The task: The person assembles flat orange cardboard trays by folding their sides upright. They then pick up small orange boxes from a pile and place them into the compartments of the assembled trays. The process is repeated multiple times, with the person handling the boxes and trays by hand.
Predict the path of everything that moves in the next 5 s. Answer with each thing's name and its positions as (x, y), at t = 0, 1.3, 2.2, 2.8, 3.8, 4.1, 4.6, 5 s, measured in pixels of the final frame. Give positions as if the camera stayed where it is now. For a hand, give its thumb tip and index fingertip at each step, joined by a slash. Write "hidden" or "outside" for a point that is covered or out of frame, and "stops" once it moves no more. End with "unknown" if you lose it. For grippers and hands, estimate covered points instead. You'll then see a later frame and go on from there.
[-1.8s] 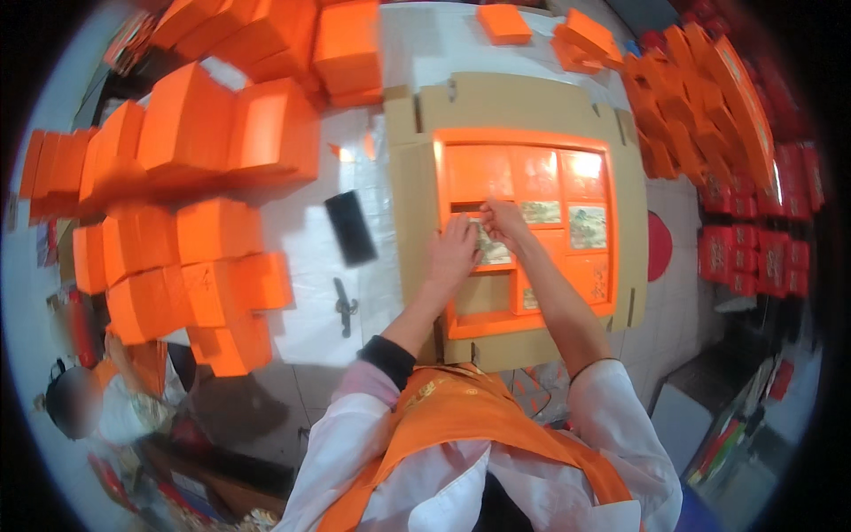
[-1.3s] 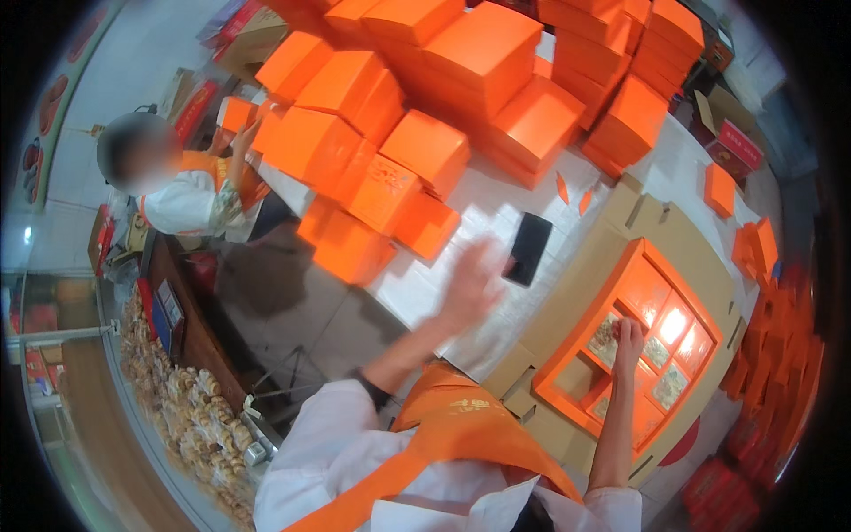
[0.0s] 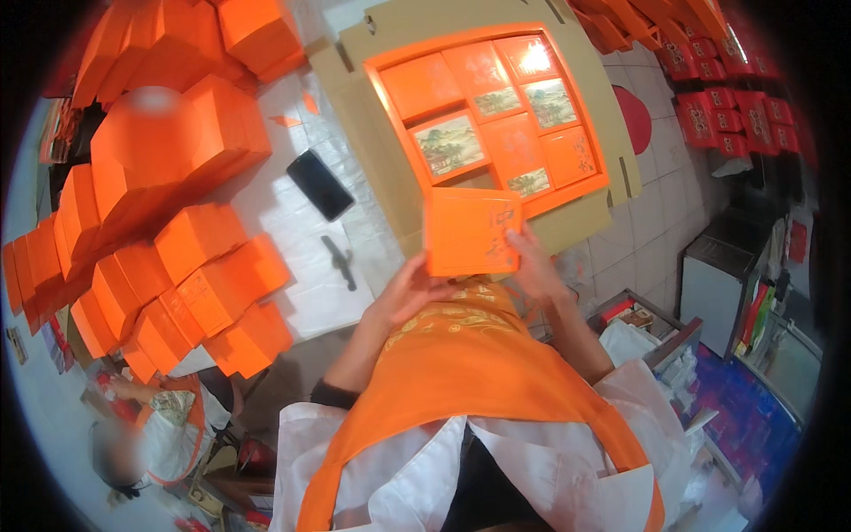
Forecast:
orange tray filled with boxes: (487, 126) (487, 126) (500, 132) (664, 133) (628, 120) (641, 118) stops
small orange box with calligraphy: (420, 86) (420, 86) (412, 92) (642, 81) (595, 96) (616, 96) stops
small orange box with calligraphy: (472, 231) (459, 193) (467, 201) (642, 170) (619, 160) (634, 152) stops
left hand: (420, 250)/(442, 241) (454, 221)/(452, 190) (458, 231)/(440, 211) (648, 176)/(634, 145) (623, 177)/(618, 174) (595, 161)/(588, 140) (406, 173)/(369, 181) (382, 185)/(367, 191)
right hand: (507, 229)/(498, 214) (484, 207)/(485, 178) (546, 191)/(539, 186) (680, 199)/(670, 193) (651, 159)/(646, 159) (644, 169)/(643, 167) (613, 128)/(616, 121) (634, 132)/(633, 123)

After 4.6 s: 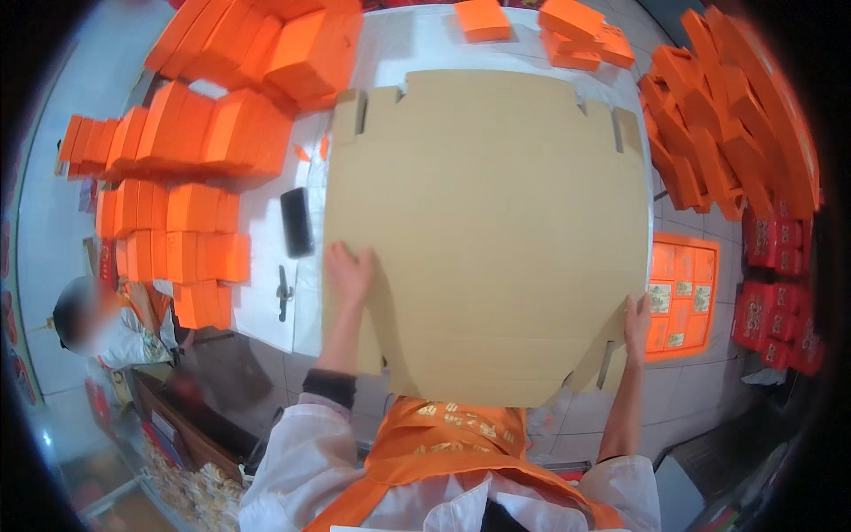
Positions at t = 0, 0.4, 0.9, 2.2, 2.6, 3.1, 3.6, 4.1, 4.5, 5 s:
foldable orange and brown cardboard tray: (489, 233) (484, 236) (495, 247) (492, 275) (485, 289) (493, 296) (507, 273) (508, 275) (505, 279) (504, 291)
left hand: (369, 252)/(337, 242) (340, 252)/(333, 250) (379, 294)/(358, 258) (392, 333)/(399, 316) (362, 376)/(386, 364) (389, 368)/(393, 363) (426, 364)/(447, 354) (426, 360)/(445, 351) (432, 364)/(450, 351) (427, 368)/(444, 362)
right hand: (632, 298)/(642, 291) (653, 313)/(659, 301) (643, 326)/(649, 304) (593, 306)/(611, 271) (596, 324)/(594, 312) (600, 395)/(584, 374) (578, 382)/(579, 371) (575, 377)/(573, 363) (582, 376)/(567, 356) (577, 376)/(569, 364)

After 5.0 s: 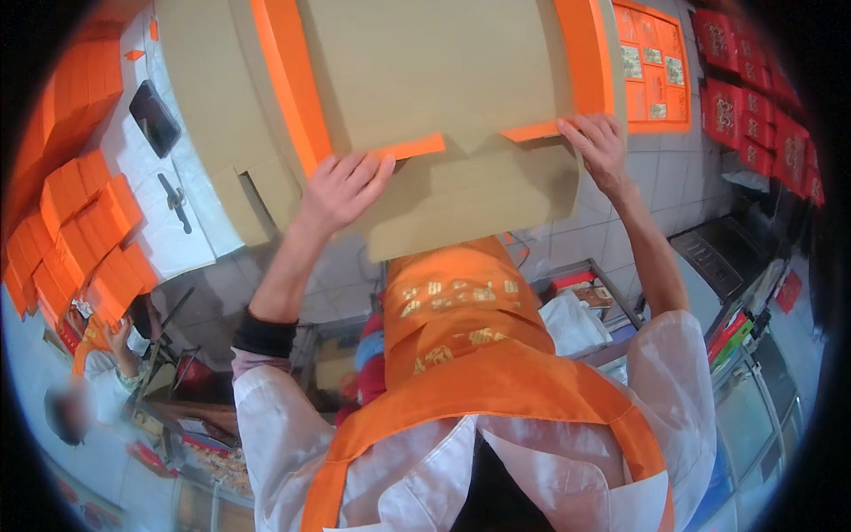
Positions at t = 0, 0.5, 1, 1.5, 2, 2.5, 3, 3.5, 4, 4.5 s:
foldable orange and brown cardboard tray: (436, 53) (439, 61) (439, 59) (440, 49) (439, 34) (430, 24) (447, 19) (421, 26) (398, 66) (392, 45)
left hand: (369, 180)/(387, 158) (357, 231)/(387, 182) (351, 239)/(387, 206) (358, 206)/(368, 174) (353, 161)/(324, 139) (395, 178)/(398, 124) (392, 185)/(374, 158) (361, 236)/(339, 212) (350, 259)/(338, 237) outside
right hand: (577, 139)/(562, 121) (582, 143)/(559, 118) (578, 145)/(558, 116) (587, 152)/(567, 118) (585, 105)/(577, 86) (564, 139)/(560, 98) (567, 146)/(567, 132) (571, 175)/(569, 156) (549, 213)/(550, 177) outside

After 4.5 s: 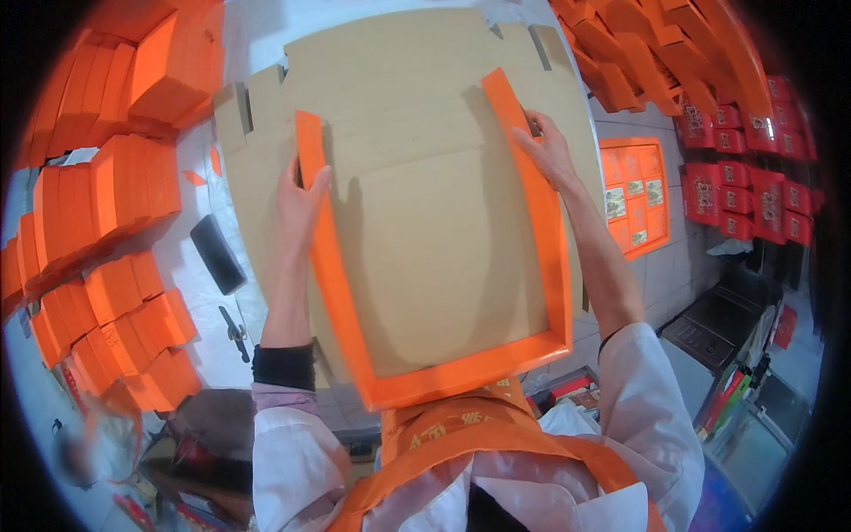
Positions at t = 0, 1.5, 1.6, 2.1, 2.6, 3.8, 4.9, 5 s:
foldable orange and brown cardboard tray: (436, 253) (447, 287) (446, 285) (448, 287) (451, 300) (440, 285) (420, 254) (420, 254)
left hand: (319, 172)/(297, 163) (336, 211)/(299, 203) (332, 209)/(303, 200) (291, 228)/(305, 222) (375, 241)/(361, 197) (341, 343)/(318, 326) (123, 222)/(130, 225) (124, 223)/(130, 220)
right hand: (517, 132)/(527, 115) (531, 132)/(531, 134) (543, 122)/(537, 133) (552, 176)/(528, 172) (520, 214)/(499, 172) (559, 253)/(569, 225) (165, 173)/(193, 154) (140, 171)/(174, 150)

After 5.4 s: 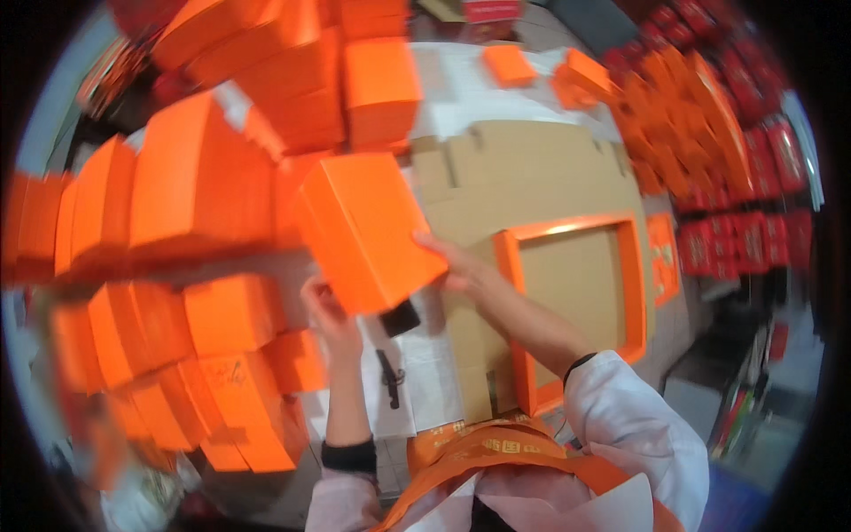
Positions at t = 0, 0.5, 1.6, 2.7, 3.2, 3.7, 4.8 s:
orange box with landscape picture: (382, 226) (582, 335) (587, 267) (587, 267) (587, 267) (580, 254) (573, 257)
orange box with landscape picture: (338, 255) (533, 344) (557, 357) (597, 358) (584, 351) (593, 329) (592, 325)
left hand: (313, 289)/(329, 275) (527, 331)/(518, 312) (545, 358)/(517, 347) (606, 345)/(607, 315) (573, 359)/(544, 346) (579, 338)/(557, 323) (577, 214)/(561, 190)
right hand: (416, 231)/(398, 231) (599, 323)/(573, 317) (593, 333)/(590, 308) (609, 340)/(597, 315) (607, 376)/(592, 375) (583, 268)/(583, 245) (632, 199)/(621, 187)

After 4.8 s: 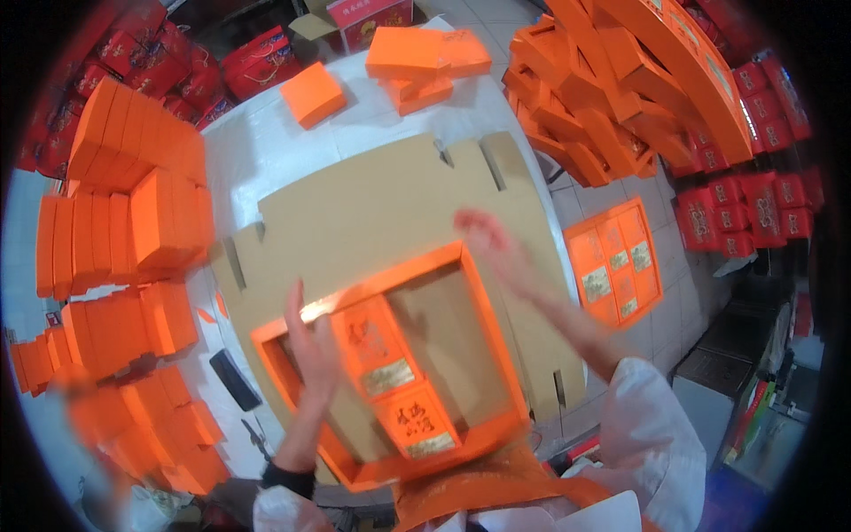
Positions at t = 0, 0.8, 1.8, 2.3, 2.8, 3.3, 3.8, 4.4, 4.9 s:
small orange box with calligraphy: (419, 90) (421, 89) (494, 230) (405, 354) (424, 337) (424, 305) (420, 296) stops
small orange box with calligraphy: (406, 52) (398, 66) (335, 276) (320, 402) (330, 403) (328, 404) (332, 404) (300, 390) (305, 355)
left hand: (323, 311)/(299, 283) (391, 88)/(387, 83) (302, 298)/(285, 289) (345, 420)/(341, 406) (361, 419)/(356, 406) (362, 426)/(358, 411) (381, 434)/(388, 429) (285, 415)/(279, 403) (309, 402)/(292, 389)
right hand: (464, 237)/(457, 214) (436, 64)/(427, 55) (555, 225)/(528, 209) (410, 369)/(401, 340) (466, 330)/(449, 329) (453, 310)/(442, 315) (379, 400)/(377, 372) (341, 419)/(341, 406) (331, 366)/(326, 377)

